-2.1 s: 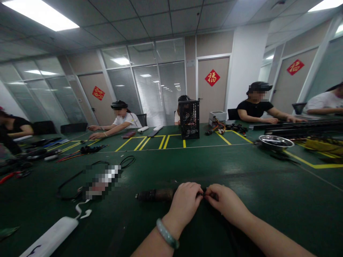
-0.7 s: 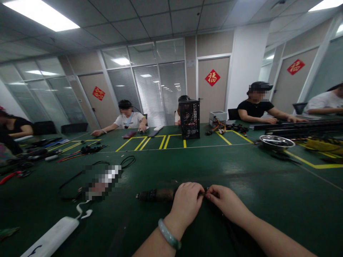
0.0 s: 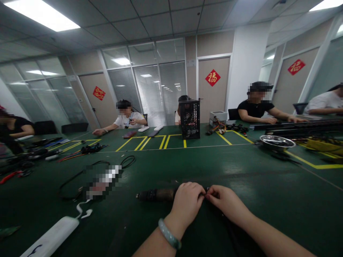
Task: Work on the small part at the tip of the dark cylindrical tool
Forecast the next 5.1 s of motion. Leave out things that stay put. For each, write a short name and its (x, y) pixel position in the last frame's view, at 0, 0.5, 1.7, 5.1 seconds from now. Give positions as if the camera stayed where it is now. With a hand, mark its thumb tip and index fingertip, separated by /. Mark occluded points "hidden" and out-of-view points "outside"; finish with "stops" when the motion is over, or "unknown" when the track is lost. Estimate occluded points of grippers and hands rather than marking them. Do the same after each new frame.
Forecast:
left hand: (203, 196)/(206, 195) (203, 195)/(206, 195) (201, 195)/(204, 193) (206, 204)/(209, 195)

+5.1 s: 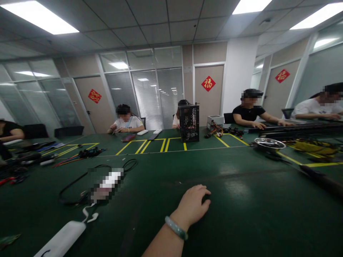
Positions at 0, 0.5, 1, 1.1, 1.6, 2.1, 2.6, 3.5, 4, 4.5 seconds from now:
dark cylindrical electric screwdriver with cord: hidden hidden (240, 192) (216, 194) (186, 184) (188, 185) (178, 191) (176, 191) stops
left hand: (211, 202)/(213, 193) (211, 200)/(213, 193) (214, 189)/(213, 175) (213, 189)/(213, 177) (196, 180)/(197, 176) (205, 191)/(198, 177) (195, 201)/(191, 187) (203, 196)/(204, 190) (203, 198)/(202, 192) (203, 197)/(203, 194)

